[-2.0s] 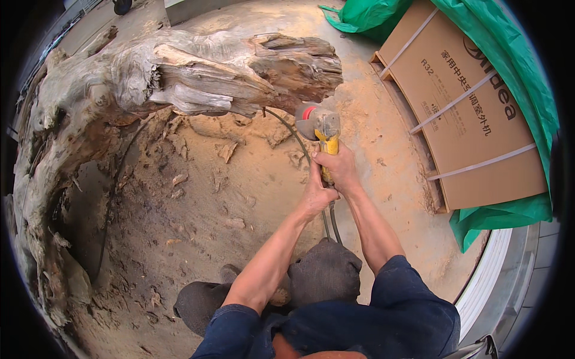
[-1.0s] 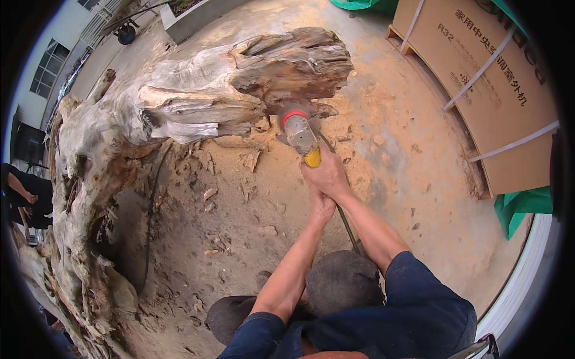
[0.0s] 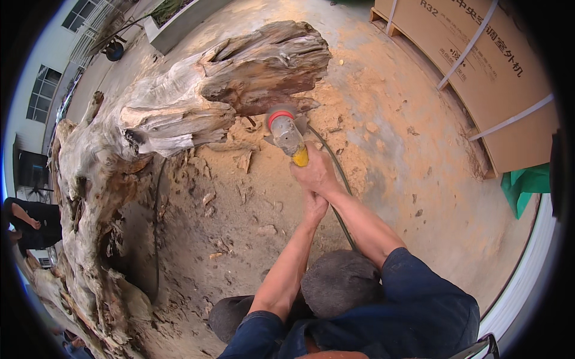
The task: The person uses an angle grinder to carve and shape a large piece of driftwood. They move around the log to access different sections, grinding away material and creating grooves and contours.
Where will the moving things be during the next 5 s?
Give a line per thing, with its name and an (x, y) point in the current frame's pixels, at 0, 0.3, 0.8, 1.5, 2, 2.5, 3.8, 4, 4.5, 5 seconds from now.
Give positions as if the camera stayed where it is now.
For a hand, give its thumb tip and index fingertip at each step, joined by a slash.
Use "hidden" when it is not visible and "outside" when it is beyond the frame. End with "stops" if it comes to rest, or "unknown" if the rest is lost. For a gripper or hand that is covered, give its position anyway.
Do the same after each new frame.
yellow angle grinder: (288, 140) (314, 139) (304, 134) (278, 131) (316, 122) (323, 121) (318, 99) (320, 97) (307, 93) (325, 92)
left hand: (331, 186)/(320, 169) (340, 186)/(332, 169) (332, 183)/(319, 165) (317, 182)/(300, 163) (342, 180)/(314, 150) (349, 182)/(322, 151) (351, 161)/(315, 128) (363, 154)/(325, 124) (354, 147)/(310, 120) (368, 144)/(327, 117)
right hand: (296, 163)/(303, 149) (313, 160)/(321, 150) (304, 155)/(309, 145) (284, 157)/(288, 144) (314, 151)/(315, 145) (322, 150)/(323, 142) (316, 125)/(315, 122) (320, 121)/(320, 119) (309, 120)/(310, 117) (328, 115)/(330, 114)

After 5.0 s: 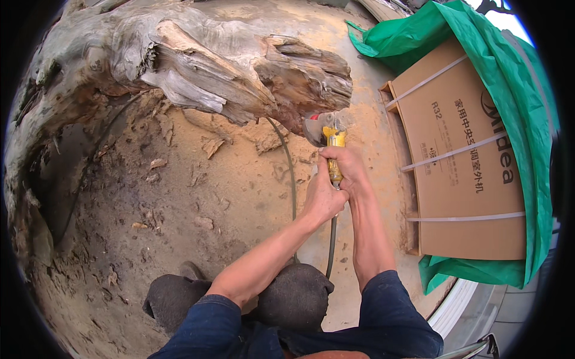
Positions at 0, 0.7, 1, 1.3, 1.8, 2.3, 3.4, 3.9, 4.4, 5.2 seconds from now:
yellow angle grinder: (333, 132) (329, 129) (327, 122) (327, 125) (306, 127) (275, 134) (265, 154) (263, 152) (303, 157) (349, 200)
left hand: (345, 190)/(321, 151) (343, 186)/(316, 149) (343, 182)/(313, 144) (342, 188)/(314, 151) (328, 189)/(302, 151) (311, 194)/(292, 170) (300, 206)/(296, 193) (297, 204)/(292, 192) (268, 194)/(268, 182) (261, 147)/(258, 132)
right hand: (325, 151)/(326, 150) (321, 149)/(321, 147) (318, 145)/(318, 145) (318, 149)/(318, 148) (300, 154)/(300, 151) (277, 164)/(284, 155) (281, 180)/(286, 171) (280, 179)/(285, 169) (302, 181)/(315, 170) (336, 215)/(335, 206)

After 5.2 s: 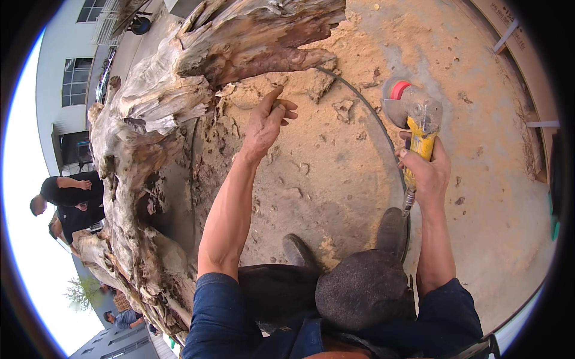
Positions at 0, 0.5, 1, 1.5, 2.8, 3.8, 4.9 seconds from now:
yellow angle grinder: (422, 122) (408, 129) (394, 134) (344, 150) (193, 173) (188, 156) (176, 134)
left hand: (285, 104)/(282, 90) (219, 88)/(224, 77) (234, 99)/(231, 92) (246, 122)/(253, 118) (237, 211)/(237, 197) (228, 179)/(229, 177) (208, 151)/(211, 142)
right hand: (407, 151)/(408, 135) (400, 160)/(400, 139) (387, 167)/(389, 144) (343, 188)/(347, 159) (198, 207)/(196, 184) (186, 184)/(191, 176) (174, 162)/(177, 144)

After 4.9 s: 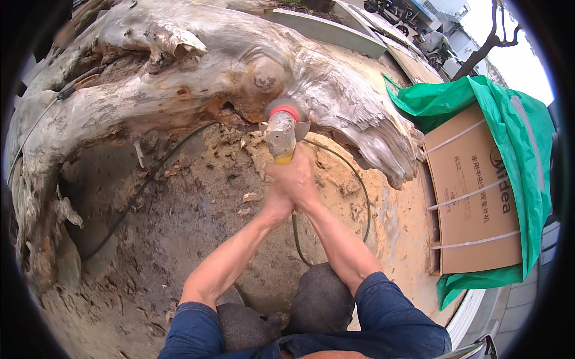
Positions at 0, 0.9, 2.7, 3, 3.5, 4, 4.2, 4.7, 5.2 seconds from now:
yellow angle grinder: (282, 137) (288, 158) (266, 139) (266, 140) (266, 145) (266, 143) (270, 149) (286, 152) (278, 150)
left hand: (300, 183)/(303, 177) (309, 197)/(307, 187) (307, 183)/(311, 175) (307, 186)/(313, 181) (306, 184)/(312, 182) (297, 185)/(296, 177) (303, 185)/(305, 178) (308, 196)/(311, 193) (300, 194)/(300, 193)
right hand: (270, 164)/(280, 149) (279, 181)/(288, 166) (264, 165)/(278, 155) (266, 167)/(281, 158) (271, 170)/(280, 162) (260, 167)/(271, 156) (268, 172)/(278, 163) (280, 176)/(288, 165) (269, 175)/(273, 168)

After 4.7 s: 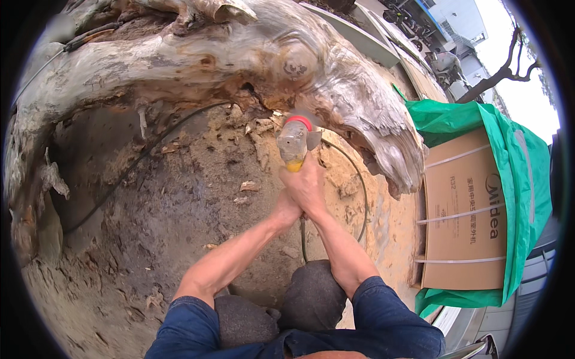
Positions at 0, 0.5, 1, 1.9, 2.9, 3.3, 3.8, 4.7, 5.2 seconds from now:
yellow angle grinder: (294, 144) (285, 141) (285, 143) (275, 134) (285, 144) (274, 148) (282, 141) (255, 144) (251, 143)
left hand: (310, 192)/(312, 189) (301, 190)/(300, 188) (290, 189)/(285, 184) (279, 181)/(272, 182) (279, 192)/(276, 182) (269, 195)/(265, 187) (274, 186)/(268, 175) (261, 192)/(259, 187) (261, 189)/(260, 186)
right hand: (286, 168)/(295, 158) (275, 166)/(279, 159) (270, 166)/(271, 164) (270, 158)/(268, 158) (265, 160)/(266, 160) (255, 164)/(255, 165) (263, 155)/(263, 155) (239, 163)/(245, 153) (237, 164)/(241, 156)

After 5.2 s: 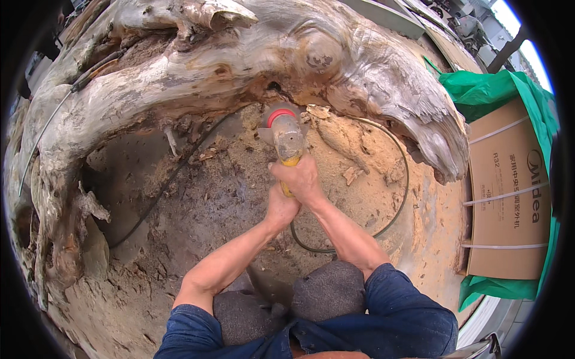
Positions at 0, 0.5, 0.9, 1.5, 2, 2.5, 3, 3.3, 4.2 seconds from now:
yellow angle grinder: (287, 142) (273, 138) (272, 142) (294, 146) (308, 141) (286, 148) (291, 142) (312, 137) (315, 133)
left hand: (304, 187)/(303, 185) (301, 184)/(298, 177) (301, 185)/(296, 174) (302, 192)/(298, 184) (308, 188)/(299, 173) (298, 192)/(290, 182) (307, 191)/(301, 182) (312, 185)/(305, 171) (319, 184)/(317, 182)
right hand: (275, 167)/(280, 156) (266, 162)/(278, 149) (267, 167)/(276, 151) (281, 167)/(283, 162) (296, 159)/(295, 158) (277, 171)/(278, 169) (280, 166)/(282, 162) (295, 158)/(295, 158) (300, 151)/(301, 156)

